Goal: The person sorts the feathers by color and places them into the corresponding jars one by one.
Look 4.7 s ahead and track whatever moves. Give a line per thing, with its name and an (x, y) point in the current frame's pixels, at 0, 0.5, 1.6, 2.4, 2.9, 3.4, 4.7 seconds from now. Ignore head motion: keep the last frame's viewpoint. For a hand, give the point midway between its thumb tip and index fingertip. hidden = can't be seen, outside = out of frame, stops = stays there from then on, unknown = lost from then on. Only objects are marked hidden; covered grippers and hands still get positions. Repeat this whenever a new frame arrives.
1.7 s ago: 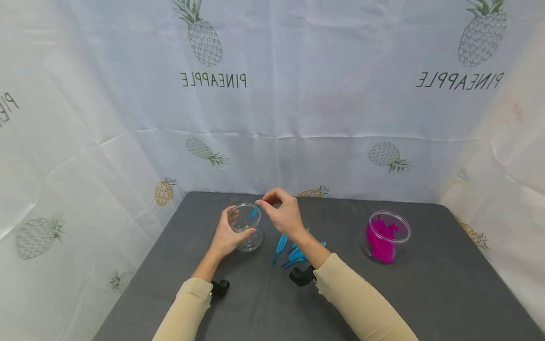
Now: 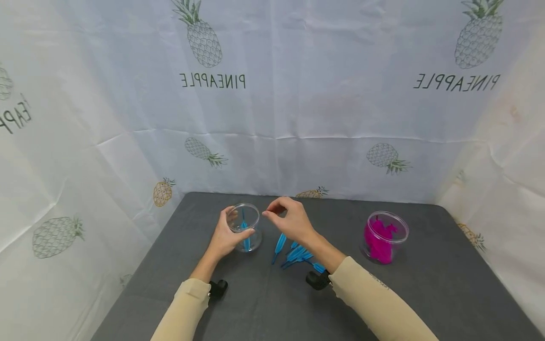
blue feather: (318, 268) (318, 268) (318, 268) (318, 268) hidden hidden (312, 259)
right hand: (265, 215) (275, 226) (299, 249) (303, 263) (303, 264) (304, 263) (294, 237)

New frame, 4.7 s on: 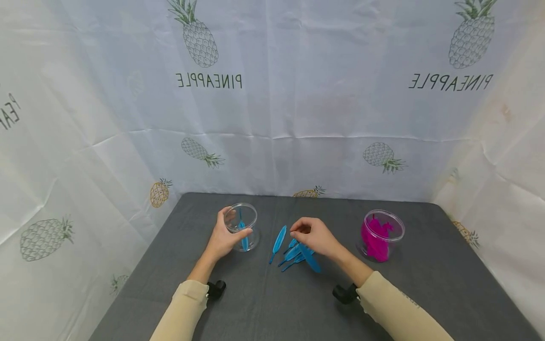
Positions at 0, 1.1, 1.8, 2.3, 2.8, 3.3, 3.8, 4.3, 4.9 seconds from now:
blue feather: (309, 258) (283, 217) (268, 201) (258, 203) (253, 217) (249, 224) (248, 237) stops
right hand: (291, 236) (283, 203) (273, 189) (264, 190) (256, 203) (251, 214) (254, 212) (262, 214) (271, 230)

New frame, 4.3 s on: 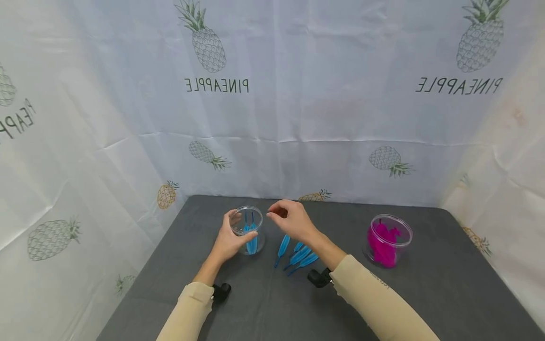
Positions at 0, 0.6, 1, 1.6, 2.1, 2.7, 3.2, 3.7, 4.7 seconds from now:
blue feather: (308, 260) (308, 260) (308, 260) (308, 260) (308, 260) (317, 246) (320, 253) stops
right hand: (267, 217) (276, 233) (281, 251) (286, 273) (288, 280) stops

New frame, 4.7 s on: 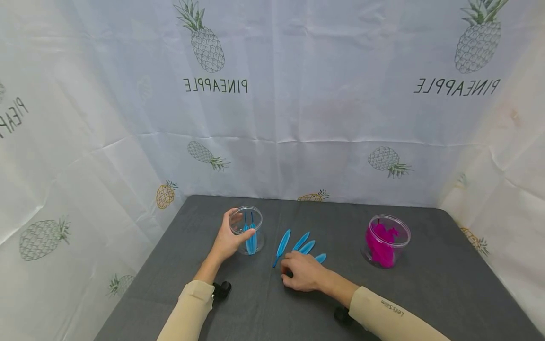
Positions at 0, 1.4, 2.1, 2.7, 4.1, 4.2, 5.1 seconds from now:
blue feather: (318, 259) hidden (290, 243) (289, 240) (273, 220) (273, 220) (263, 205)
right hand: (283, 281) (278, 253) (277, 234) (275, 222) (269, 208) (268, 207) (266, 195)

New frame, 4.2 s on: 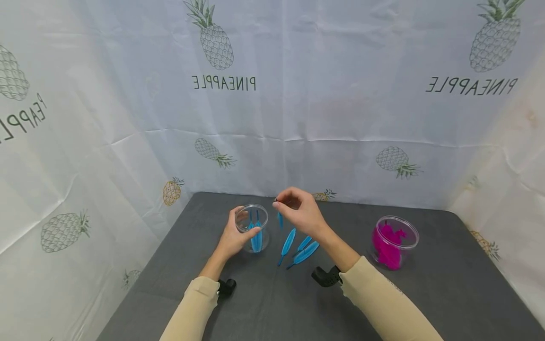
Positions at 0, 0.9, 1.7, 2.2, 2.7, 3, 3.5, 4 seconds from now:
blue feather: (280, 219) (270, 203) (262, 220) (257, 228) (255, 233) stops
right hand: (275, 206) (273, 193) (266, 208) (264, 215) (268, 215) (271, 212) (278, 218) (280, 229)

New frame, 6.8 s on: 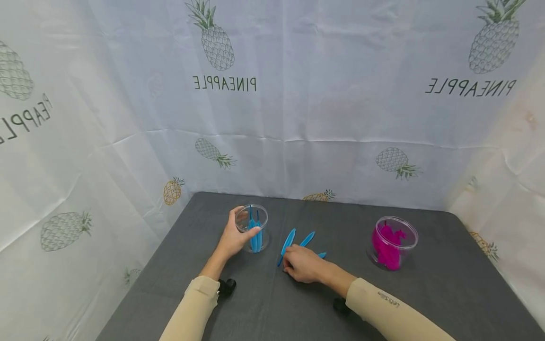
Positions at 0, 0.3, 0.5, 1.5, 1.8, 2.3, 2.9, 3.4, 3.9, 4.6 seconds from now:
blue feather: (321, 256) (319, 258) (321, 260) hidden hidden hidden (295, 255) (289, 254) (282, 240) (278, 219)
right hand: (285, 275) (284, 274) (283, 275) (282, 276) (281, 274) (275, 258) (278, 240) (278, 232) (280, 222) (288, 204)

